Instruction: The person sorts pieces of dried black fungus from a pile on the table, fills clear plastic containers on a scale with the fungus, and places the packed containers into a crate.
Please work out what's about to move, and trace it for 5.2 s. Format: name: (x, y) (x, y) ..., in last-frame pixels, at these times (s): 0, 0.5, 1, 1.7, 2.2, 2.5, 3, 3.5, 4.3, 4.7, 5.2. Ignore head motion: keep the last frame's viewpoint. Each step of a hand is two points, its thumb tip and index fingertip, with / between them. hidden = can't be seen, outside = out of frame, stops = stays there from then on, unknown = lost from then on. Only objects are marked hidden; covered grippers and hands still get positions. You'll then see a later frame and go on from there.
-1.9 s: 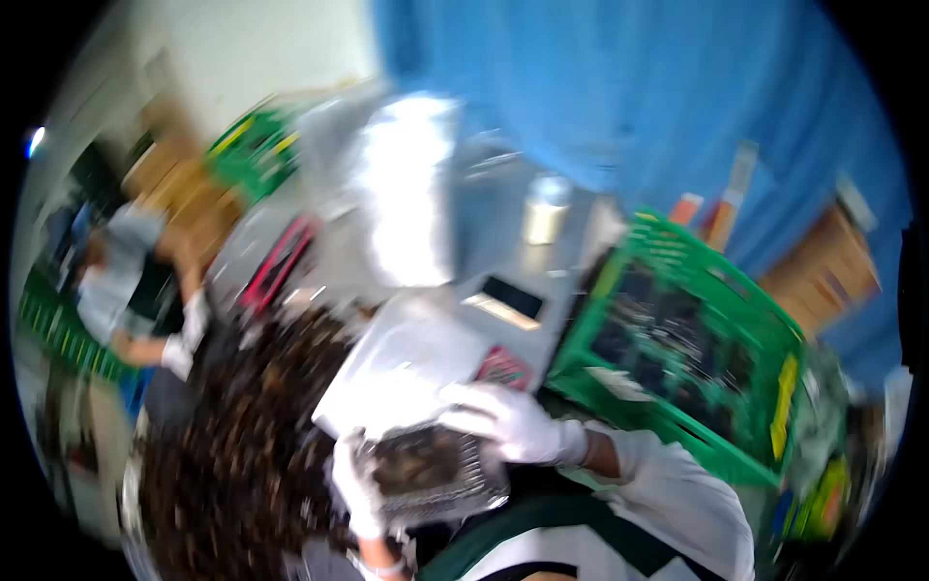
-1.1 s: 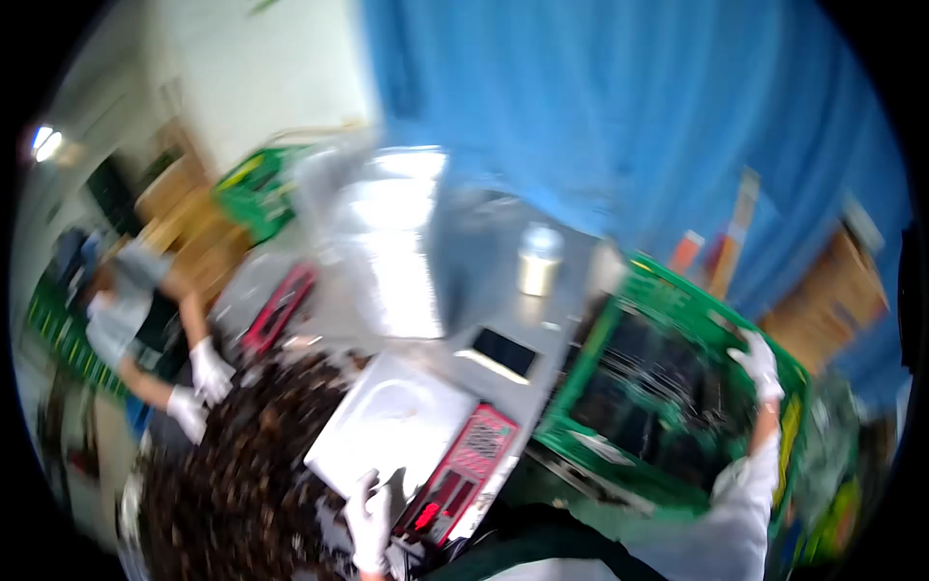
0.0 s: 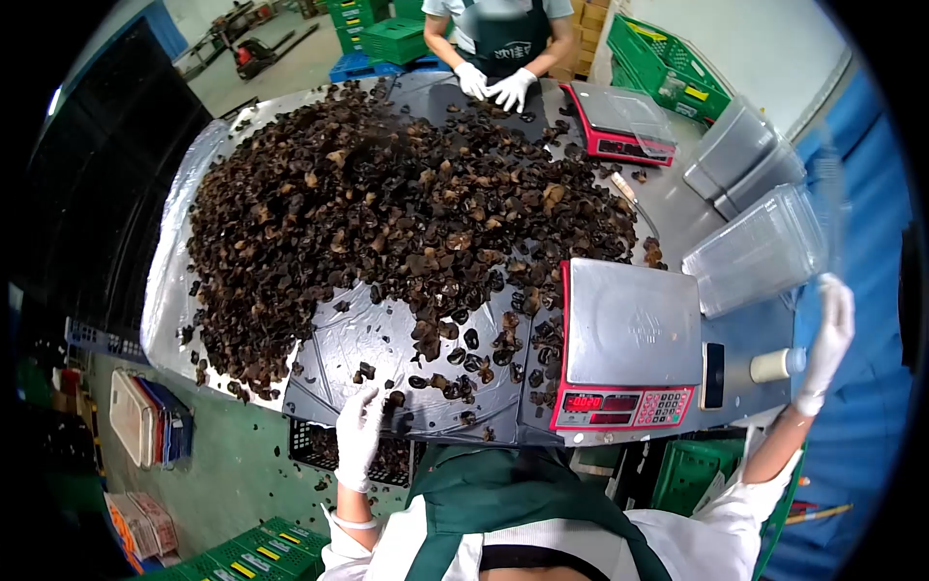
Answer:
clear plastic clamshell container: (820, 211) (633, 336) stops
handful of dried black fungus: hidden hidden hidden (447, 361) (486, 353) (559, 339) (637, 367) stops
left hand: (378, 405)/(374, 393) (381, 353)/(380, 342) (427, 364)/(430, 346) (427, 393)/(427, 365) (423, 360)/(425, 347) (496, 321)/(506, 317) (588, 349)/(600, 337) (430, 336)/(432, 319) (308, 409)/(318, 410) (382, 416)/(383, 388) (403, 398)/(408, 384)
right hand: (829, 288)/(823, 281) (597, 403)/(610, 367) (464, 357)/(470, 327) (430, 389)/(429, 353) (497, 337)/(478, 332) (591, 327)/(570, 315) (665, 348)/(658, 351) (495, 374)/(490, 352) (486, 355)/(477, 350) (450, 395)/(458, 379) (518, 357)/(504, 361)

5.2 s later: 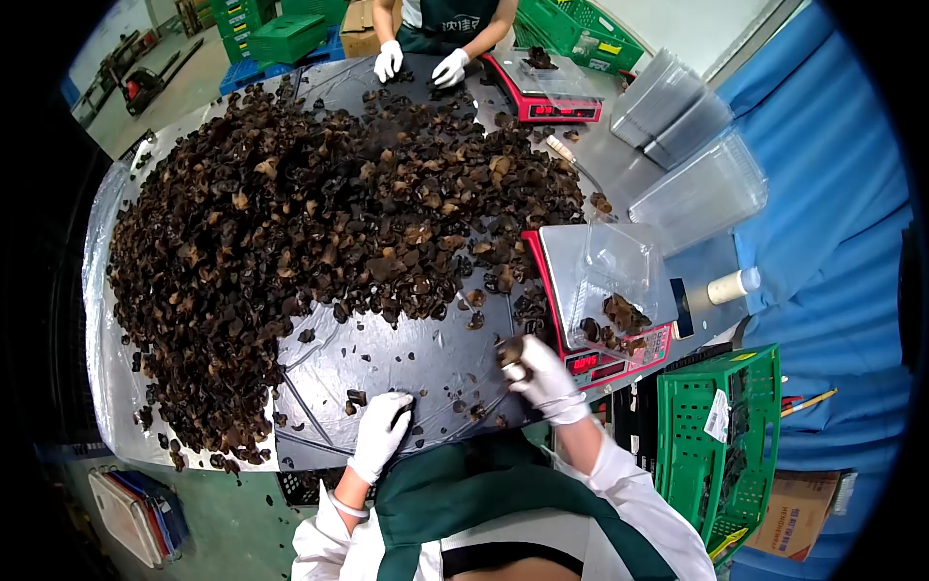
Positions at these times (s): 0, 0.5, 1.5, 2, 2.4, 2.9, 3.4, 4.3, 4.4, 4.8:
left hand: (408, 415)/(409, 400) (495, 428)/(506, 406) (361, 398)/(357, 386) (406, 389)/(394, 368) (422, 415)/(419, 397) (432, 376)/(425, 361) (442, 377)/(437, 361) (284, 436)/(297, 427) (273, 468)/(290, 466) (339, 427)/(338, 418)
right hand: (523, 341)/(510, 348) (619, 332)/(628, 314) (408, 346)/(392, 316) (474, 383)/(467, 361) (468, 370)/(460, 352) (473, 340)/(473, 314) (488, 340)/(484, 332) (495, 340)/(489, 333) (495, 341)/(488, 332) (447, 366)/(456, 346)

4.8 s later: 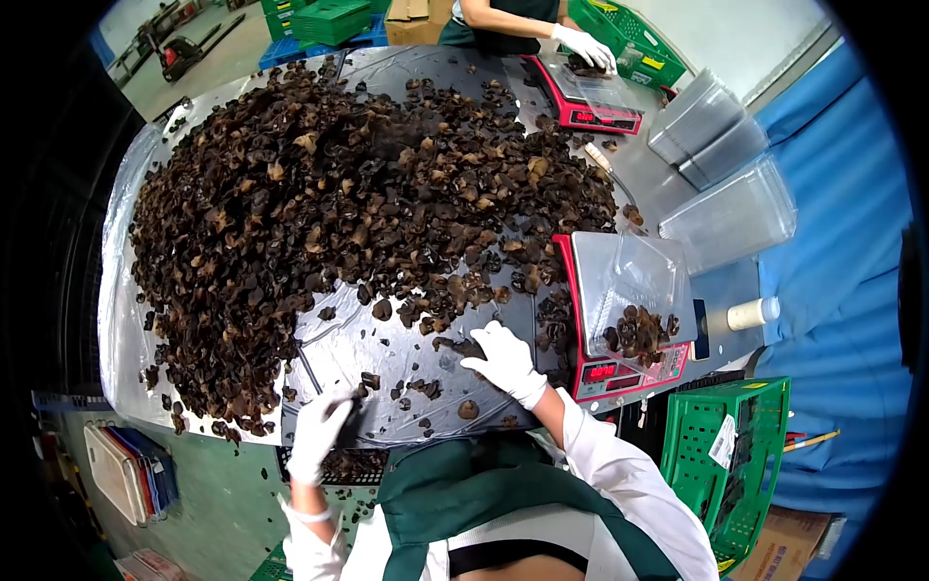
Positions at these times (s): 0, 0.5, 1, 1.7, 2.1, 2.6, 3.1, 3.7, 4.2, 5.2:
clear plastic clamshell container: (643, 305) (643, 305) (643, 305) (643, 305) (643, 305) (643, 305) (643, 305) (641, 305) (640, 311) (668, 292)
handful of dried black fungus: hidden (526, 350) (523, 356) (520, 364) (477, 406) (493, 383) (487, 373) (658, 325) hidden hidden
left hand: (349, 407)/(350, 398) (444, 351)/(439, 340) (452, 345)/(458, 330) (438, 386)/(423, 378) (421, 388)/(427, 384) (424, 367)/(432, 366) (482, 360)/(490, 354) (344, 415)/(351, 425) (328, 448)/(323, 440) (377, 282)/(352, 251)
right hand: (466, 359)/(477, 340) (537, 327)/(526, 333) (506, 381)/(507, 356) (543, 339)/(512, 341) (478, 413)/(466, 397) (489, 369)/(472, 365) (483, 360)/(462, 346) (675, 316)/(672, 308) (670, 327)/(681, 317) (400, 258)/(390, 185)

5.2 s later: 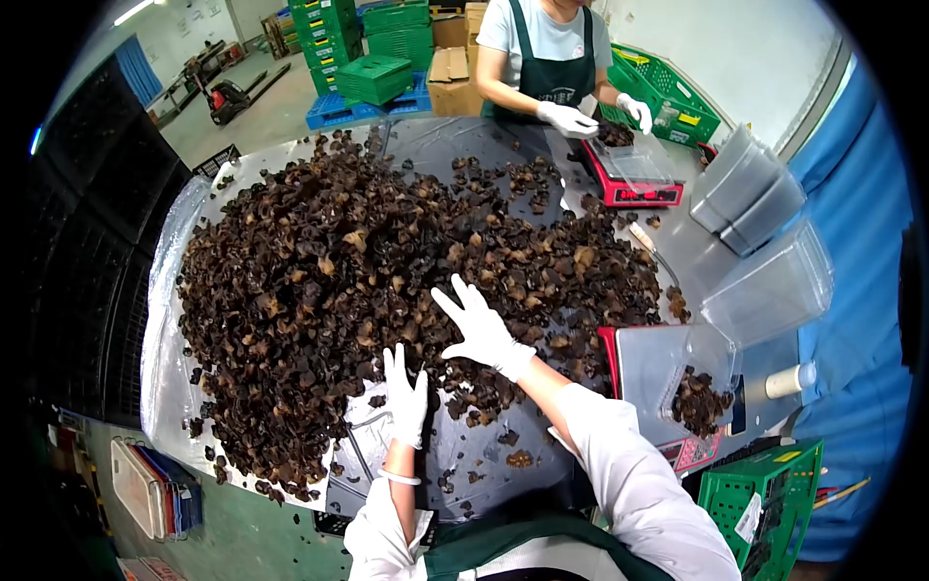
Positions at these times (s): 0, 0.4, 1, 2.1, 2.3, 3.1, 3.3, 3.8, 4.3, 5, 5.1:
left hand: (423, 376)/(399, 346) (453, 407)/(444, 381) (489, 475)/(491, 450) (493, 474)/(496, 464) (458, 466)/(466, 452) (509, 466)/(503, 458) (499, 463)/(504, 459) (453, 451)/(456, 450) (489, 461)/(491, 457) (431, 476)/(439, 454) (438, 477)/(448, 460)
right hand: (445, 357)/(436, 289) (471, 408)/(448, 371) (507, 480)/(497, 449) (563, 468)/(554, 451) (578, 461)/(582, 439) (542, 455)/(534, 441) (550, 454)/(531, 440) (548, 456)/(546, 452) (538, 471)/(531, 470) (517, 502)/(516, 488) (504, 510)/(500, 487)

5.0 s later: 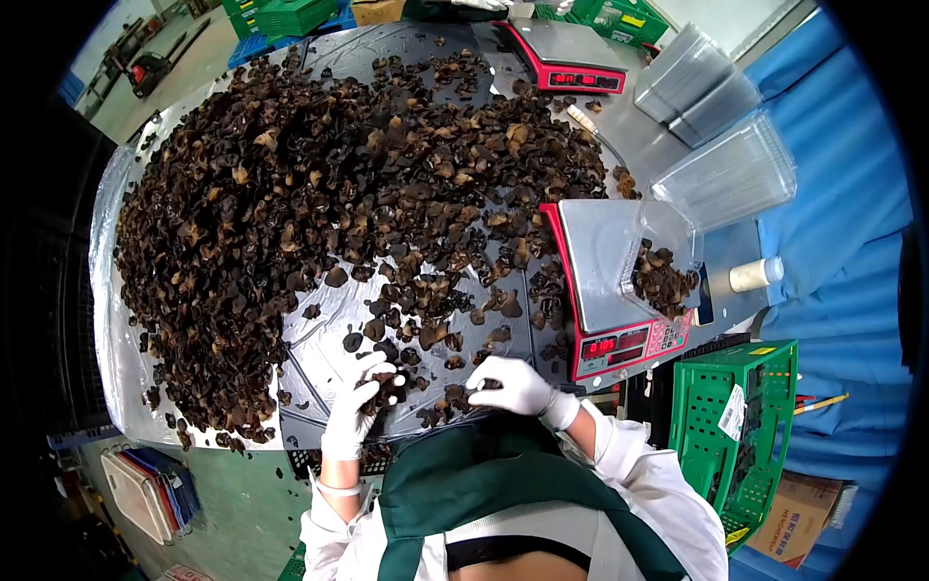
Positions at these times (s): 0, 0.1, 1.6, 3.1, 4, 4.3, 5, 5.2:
clear plastic clamshell container: (663, 259) (663, 259) (684, 259) (669, 258) (653, 257) stops
left hand: (372, 382)/(379, 356) (381, 382)/(390, 363) (657, 262)/(665, 243) (620, 284)/(613, 263) (513, 267)/(509, 261) (518, 257)/(516, 248) (538, 257)/(532, 254) (594, 242)/(590, 236)
right hand: (474, 401)/(470, 385) (463, 414)/(453, 387) (703, 269)/(702, 256) (704, 253)/(706, 238) (690, 315)/(695, 298) (678, 317)/(685, 299) (689, 321)/(694, 305) (690, 321)/(695, 305)

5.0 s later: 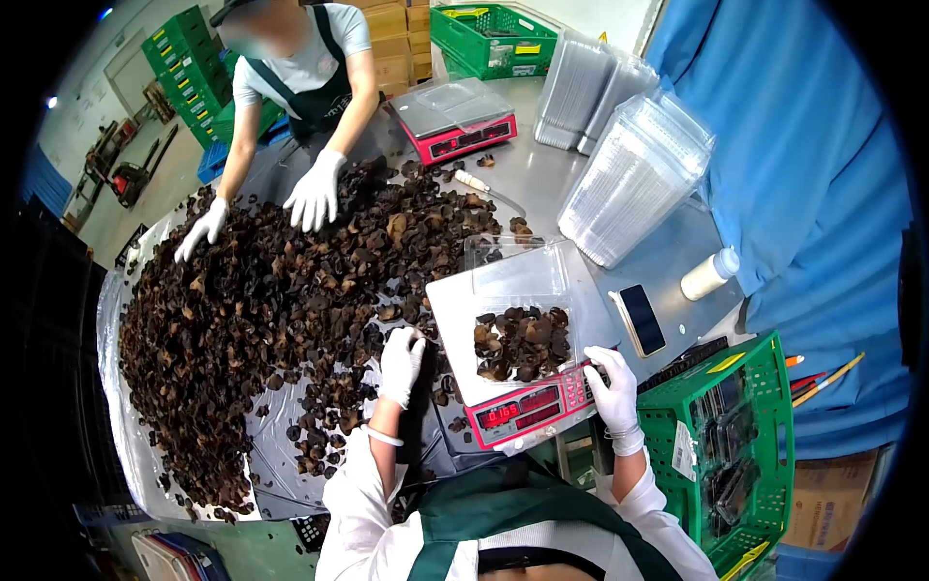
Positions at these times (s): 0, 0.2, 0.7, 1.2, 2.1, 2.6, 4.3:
clear plastic clamshell container: (520, 312) (520, 312) (520, 312) (520, 312) (529, 336) (529, 345) (747, 528)
left hand: (424, 340)/(418, 338) (444, 322)/(443, 316) (419, 344)/(410, 336) (428, 315)/(425, 316) (463, 375)/(467, 359) (483, 386)/(479, 376) (497, 411)/(512, 401)
right hand: (588, 371)/(591, 352) (589, 370)/(592, 351) (601, 367)/(601, 350) (600, 360)/(600, 345) (586, 318)/(594, 289) (575, 376)/(568, 382) (761, 518)/(772, 517)

